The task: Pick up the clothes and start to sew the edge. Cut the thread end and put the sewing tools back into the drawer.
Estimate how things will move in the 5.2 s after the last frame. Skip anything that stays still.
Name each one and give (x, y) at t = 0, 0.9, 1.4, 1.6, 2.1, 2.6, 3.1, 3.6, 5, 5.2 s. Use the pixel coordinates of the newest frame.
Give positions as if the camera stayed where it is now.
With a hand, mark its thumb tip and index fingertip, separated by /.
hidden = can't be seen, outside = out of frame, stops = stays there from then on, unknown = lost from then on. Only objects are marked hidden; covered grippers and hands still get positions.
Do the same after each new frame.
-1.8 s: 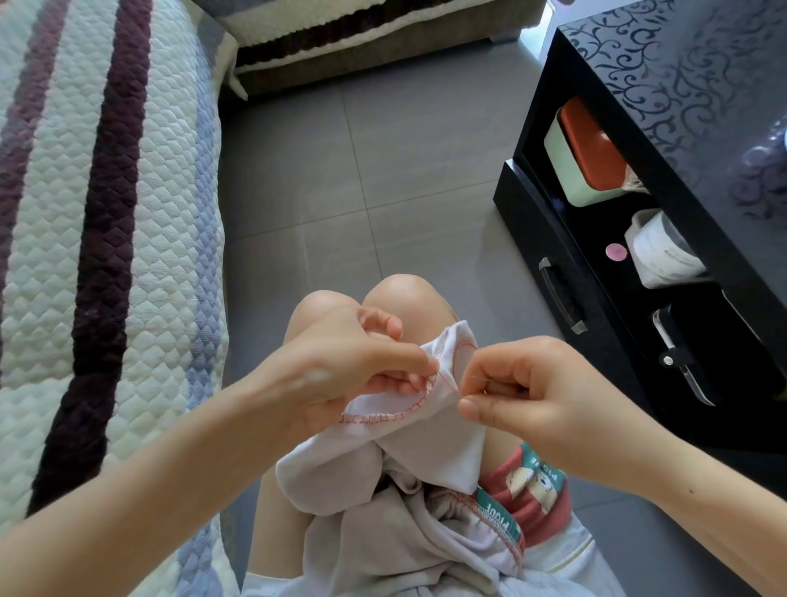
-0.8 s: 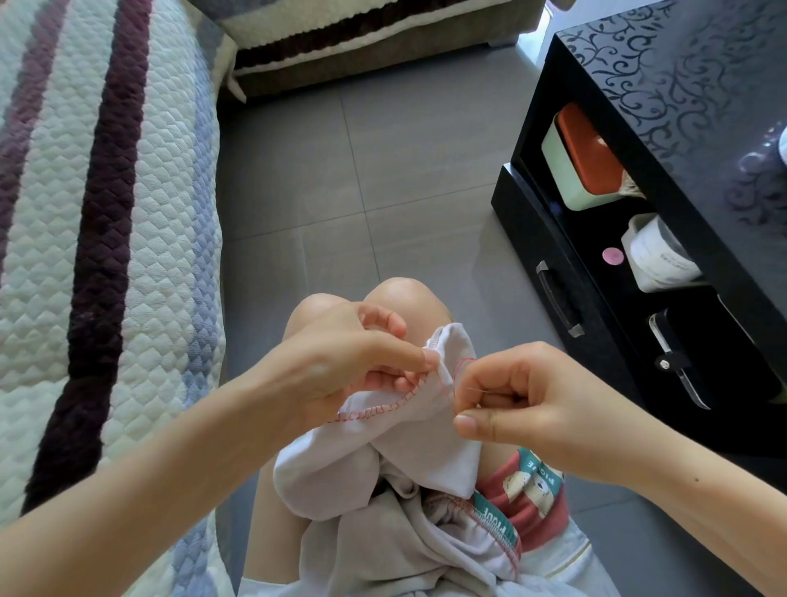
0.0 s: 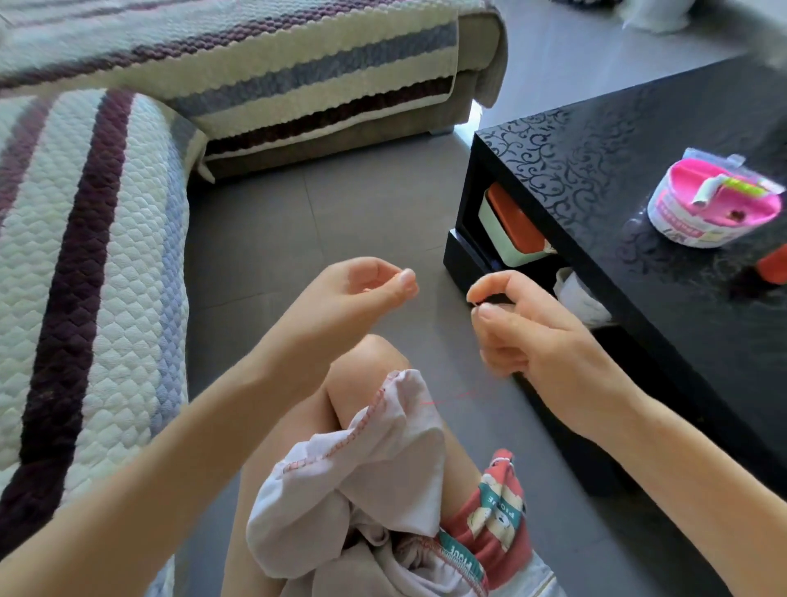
white garment with red stitching: (363, 486) (363, 486) (363, 486) (363, 486) (363, 486) (363, 486) (463, 432) (467, 417) (474, 392) (475, 390)
sewing needle with red thread: hidden (701, 230) (723, 249) (724, 244) (559, 147) (492, 63) (526, 299) (518, 254) (525, 242) (513, 240)
orange thread snips: hidden outside outside outside (654, 311) (512, 324) (588, 256) (587, 281) hidden hidden
left hand: (424, 276)/(420, 290) (684, 263)/(690, 276) (710, 279)/(706, 292) (707, 274)/(709, 285) (551, 178)/(559, 187) (485, 100)/(493, 110) (515, 316)/(527, 327) (508, 284)/(515, 292) (521, 268)/(518, 281) (520, 274)/(512, 285)
right hand: (469, 307)/(464, 304) (717, 255)/(710, 246) outside outside (569, 330)/(556, 319) (459, 361)/(490, 378) (521, 262)/(530, 285) (572, 287)/(564, 304) (512, 292)/(535, 315) (524, 283)/(537, 311)

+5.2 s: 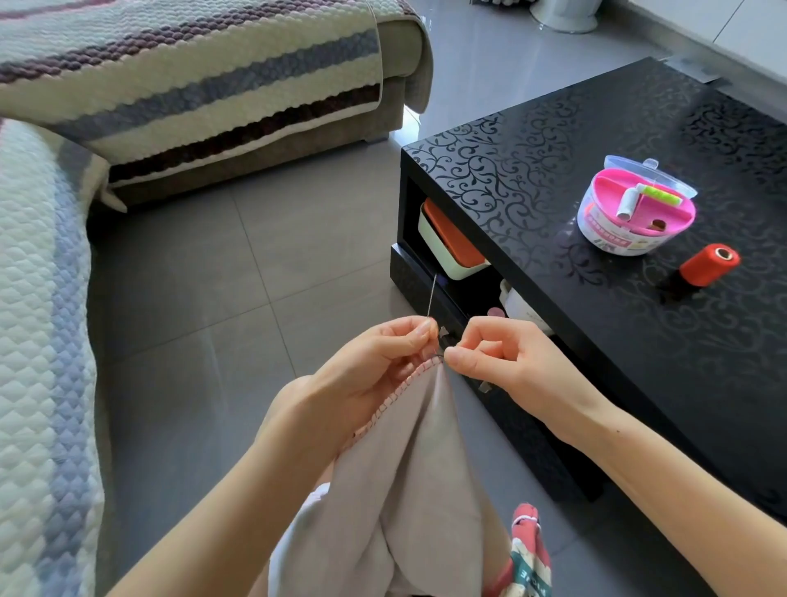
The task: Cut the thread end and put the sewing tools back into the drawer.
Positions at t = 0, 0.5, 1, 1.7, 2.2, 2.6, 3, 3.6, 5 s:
white garment with red stitching: (400, 492) (426, 501) (425, 506) (406, 491) (406, 491) hidden hidden hidden hidden
sewing needle with red thread: (432, 295) (426, 310) (426, 310) (571, 219) (677, 154) (771, 60) (750, 94) hidden hidden
orange thread snips: hidden (487, 367) (453, 370) (530, 287) (707, 308) (718, 337) stops
left hand: (444, 330)/(435, 347) (427, 335)/(441, 356) (423, 339)/(434, 359) (480, 310)/(489, 331) (650, 176)/(651, 192) (744, 98)/(758, 100) (732, 122)/(737, 125) (660, 176)/(652, 170) (623, 158)/(630, 155)
right hand: (443, 352)/(465, 372) (447, 363)/(469, 376) (437, 369)/(465, 397) (488, 295)/(477, 295) (691, 303)/(697, 308) (711, 271)/(720, 261) (736, 156)/(723, 161) (701, 165)/(687, 172) (716, 169)/(702, 197)

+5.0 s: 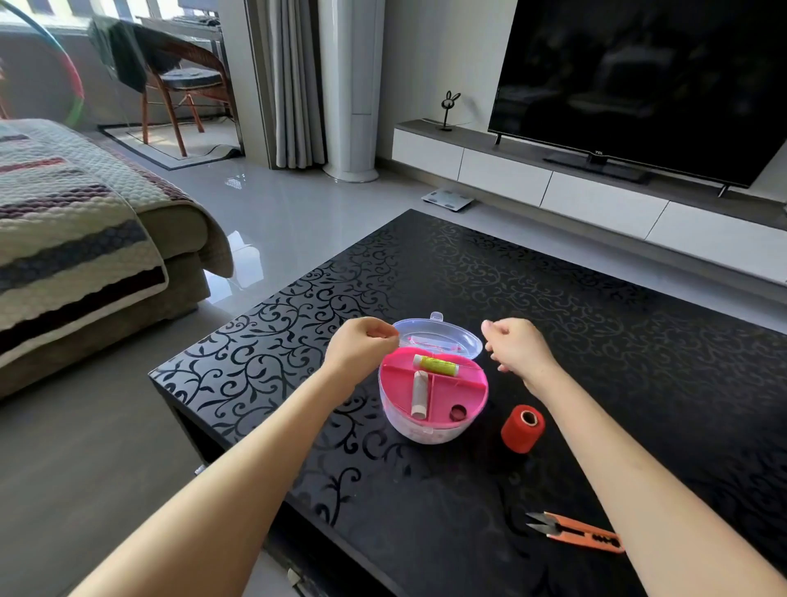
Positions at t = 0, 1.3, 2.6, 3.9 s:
orange thread snips: (575, 532) (575, 532) (536, 398) outside
pink sewing box with clear lid: (432, 391) (433, 395) (439, 395) (325, 534)
red thread spool: (523, 428) (523, 428) (523, 428) (506, 570)
left hand: (400, 339)/(405, 335) (436, 439)/(425, 385) (438, 398)/(409, 418) (302, 517)/(300, 531)
right hand: (485, 323)/(488, 350) (505, 440)/(462, 381) (524, 405)/(526, 408) (501, 596)/outside

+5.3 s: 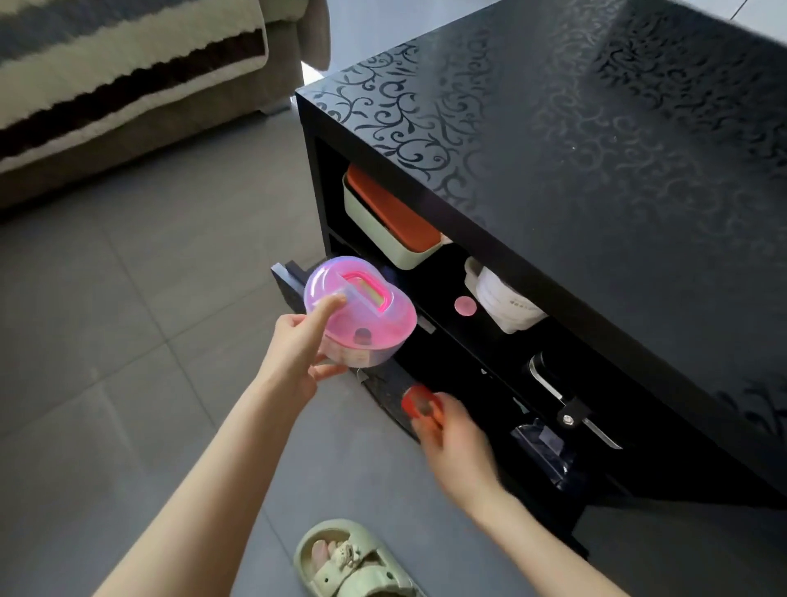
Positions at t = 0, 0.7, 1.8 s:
orange thread snips: (432, 412) (464, 432) (461, 438)
pink sewing box with clear lid: (360, 311) (420, 356) (417, 400)
red thread spool: (417, 401) (452, 451) hidden
black table drawer: (400, 394) (397, 401) (393, 417)
left hand: (347, 298)/(344, 316) (421, 342)/(393, 374) (359, 334)/(362, 345)
right hand: (417, 416)/(426, 400) (443, 434)/(469, 438) (399, 494)/(425, 489)

